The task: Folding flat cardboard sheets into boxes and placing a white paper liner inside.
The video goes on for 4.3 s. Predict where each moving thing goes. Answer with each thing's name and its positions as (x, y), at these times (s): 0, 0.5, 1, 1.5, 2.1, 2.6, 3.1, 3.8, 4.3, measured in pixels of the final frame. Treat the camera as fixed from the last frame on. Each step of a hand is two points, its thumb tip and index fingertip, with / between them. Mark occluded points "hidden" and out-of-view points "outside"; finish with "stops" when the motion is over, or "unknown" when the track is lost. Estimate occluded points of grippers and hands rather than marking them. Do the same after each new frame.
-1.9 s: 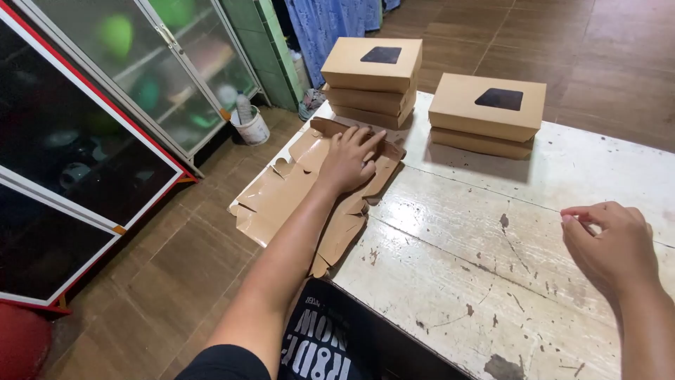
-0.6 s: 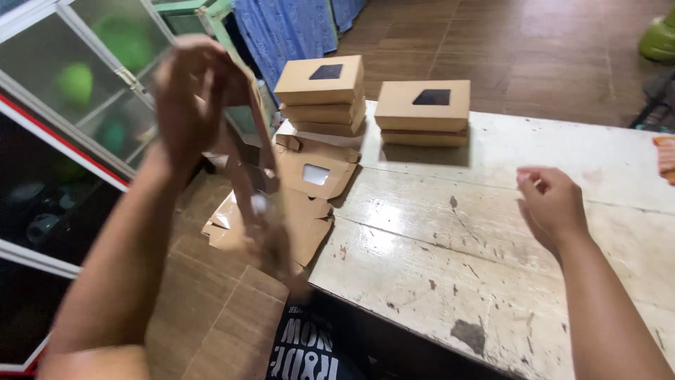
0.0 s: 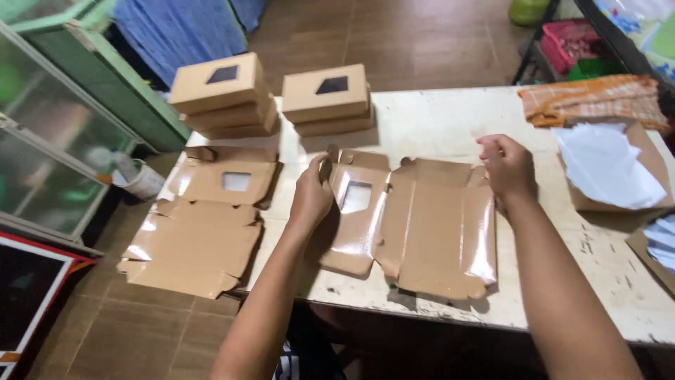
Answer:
flat brown cardboard box sheet with window: (406, 222) (413, 227) (420, 217) (417, 216) (419, 216) (414, 217) (412, 221) (418, 217) (414, 213)
left hand: (323, 179)/(328, 156) (427, 225)/(440, 184) (439, 206)/(444, 177) (434, 195)/(440, 176) (433, 195)/(439, 175) (435, 196)/(440, 176) (430, 196)/(436, 178) (424, 195)/(441, 170) (400, 208)/(394, 164)
right hand: (485, 141)/(478, 141) (471, 161)/(461, 158) (477, 156)/(464, 148) (478, 166)/(472, 164) (461, 174)/(474, 186) (437, 178)/(443, 174) (395, 197)/(396, 194) (459, 165)/(457, 150) (457, 173)/(463, 165)

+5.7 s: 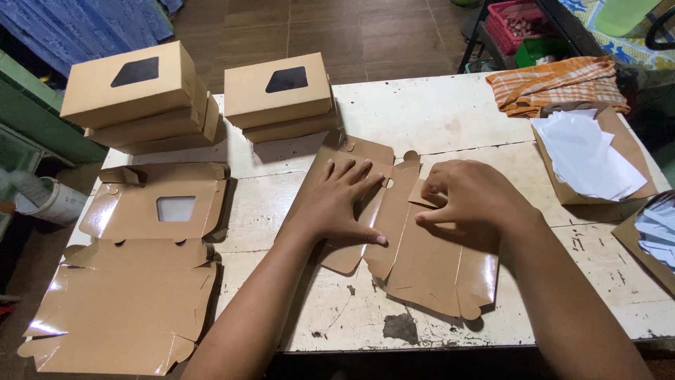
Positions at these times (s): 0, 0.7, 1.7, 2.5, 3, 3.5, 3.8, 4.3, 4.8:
flat brown cardboard box sheet with window: (395, 227) (398, 231) (389, 233) (394, 239) (392, 250) (399, 256) (401, 258) stops
left hand: (387, 251)/(382, 175) (381, 212)/(382, 197) (376, 208)/(369, 170) (380, 212)/(371, 170) (382, 225)/(381, 185) (382, 224)/(375, 188) (386, 226)/(383, 181) (386, 229)/(390, 179) (384, 227)/(393, 164)
right hand: (417, 221)/(432, 206) (446, 184)/(442, 174) (405, 209)/(409, 201) (438, 195)/(428, 161) (436, 173)/(428, 175) (414, 186)/(408, 187) (413, 195)/(409, 196) (411, 195)/(407, 197) (413, 190)/(409, 171)

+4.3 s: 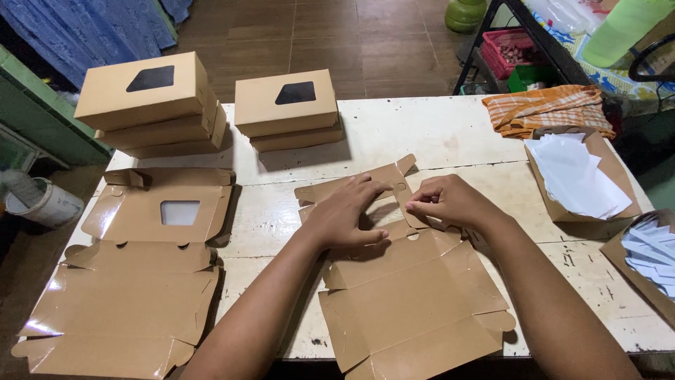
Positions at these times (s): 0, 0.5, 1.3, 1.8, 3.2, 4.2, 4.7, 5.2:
left hand: (387, 239)/(392, 191) (385, 237)/(395, 177) (376, 214)/(377, 194) (381, 219)/(384, 200) (373, 217)/(380, 214) (355, 199)/(360, 163) (363, 201)/(372, 190) (368, 200)/(375, 181)
right hand: (411, 207)/(407, 210) (413, 203)/(410, 184) (433, 187)/(446, 168) (421, 187)/(418, 175) (437, 187)/(429, 169) (440, 187)/(428, 172) (438, 187)/(428, 174) (418, 197)/(419, 176)

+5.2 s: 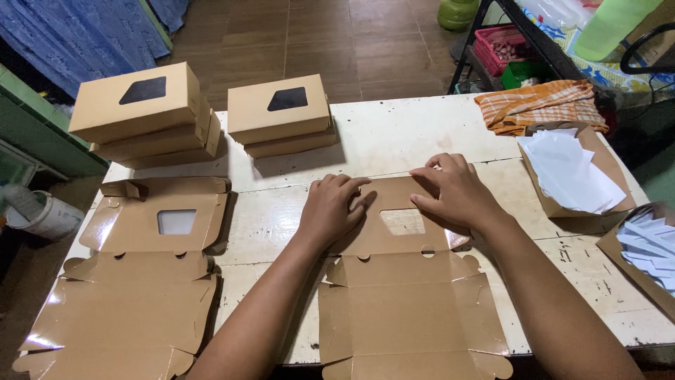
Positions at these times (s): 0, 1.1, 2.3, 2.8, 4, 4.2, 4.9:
flat brown cardboard box sheet with window: (403, 277) (394, 276) (395, 277) (414, 271) (416, 272) (416, 272) (416, 262)
left hand: (363, 202)/(369, 183) (351, 201)/(357, 202) (350, 193)/(360, 190) (348, 190)/(355, 174) (373, 214)/(378, 208) (376, 216)/(380, 207) (358, 206)/(367, 167)
right hand: (412, 197)/(413, 176) (406, 210)/(404, 204) (417, 192)/(405, 182) (439, 182)/(432, 186) (431, 186)/(429, 183) (431, 186)/(429, 183) (411, 228)/(411, 199)

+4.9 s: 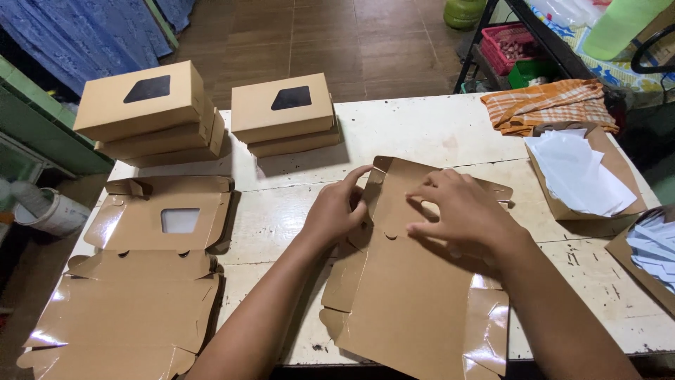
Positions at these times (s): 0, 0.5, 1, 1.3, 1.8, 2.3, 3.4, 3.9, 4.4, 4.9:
flat brown cardboard box sheet with window: (420, 264) (415, 257) (417, 252) (419, 253) (417, 252) (416, 252) (417, 233) (417, 233) (417, 232) (424, 229)
left hand: (361, 207)/(371, 167) (376, 216)/(386, 194) (384, 230)/(392, 215) (387, 228)/(392, 214) (387, 228)/(394, 212) (378, 215)/(395, 184) (380, 215)/(391, 180) (379, 220)/(391, 195) (378, 219)/(390, 200) (355, 194)/(369, 161)
right hand: (414, 229)/(415, 200) (400, 235)/(402, 196) (399, 228)/(405, 191) (398, 227)/(405, 191) (399, 226)/(404, 191) (398, 227)/(404, 190) (395, 228)/(400, 188) (393, 227)/(401, 189) (395, 227)/(401, 189) (394, 249)/(391, 215)

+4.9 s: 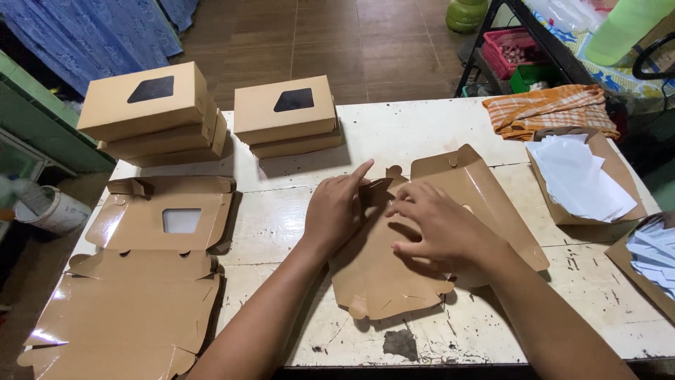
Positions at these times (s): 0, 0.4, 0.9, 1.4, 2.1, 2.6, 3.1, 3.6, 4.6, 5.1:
flat brown cardboard box sheet with window: (424, 232) (431, 233) (440, 224) (441, 222) (442, 221) (437, 227) (446, 228) (445, 228) (424, 216) (434, 211)
left hand: (356, 197)/(369, 164) (352, 197)/(348, 154) (344, 200)/(353, 155) (345, 203)/(361, 187) (345, 195)/(346, 179) (340, 185)/(335, 150) (376, 219)/(382, 179) (385, 230)/(387, 184) (338, 193)/(306, 132) (386, 231)/(389, 189)
right hand: (393, 252)/(391, 218) (387, 270)/(385, 199) (391, 248)/(401, 192) (391, 246)/(401, 194) (392, 247)/(396, 190) (392, 275)/(383, 210) (395, 261)/(390, 203) (400, 254)/(395, 201) (408, 244)/(406, 203) (426, 245)/(420, 193)

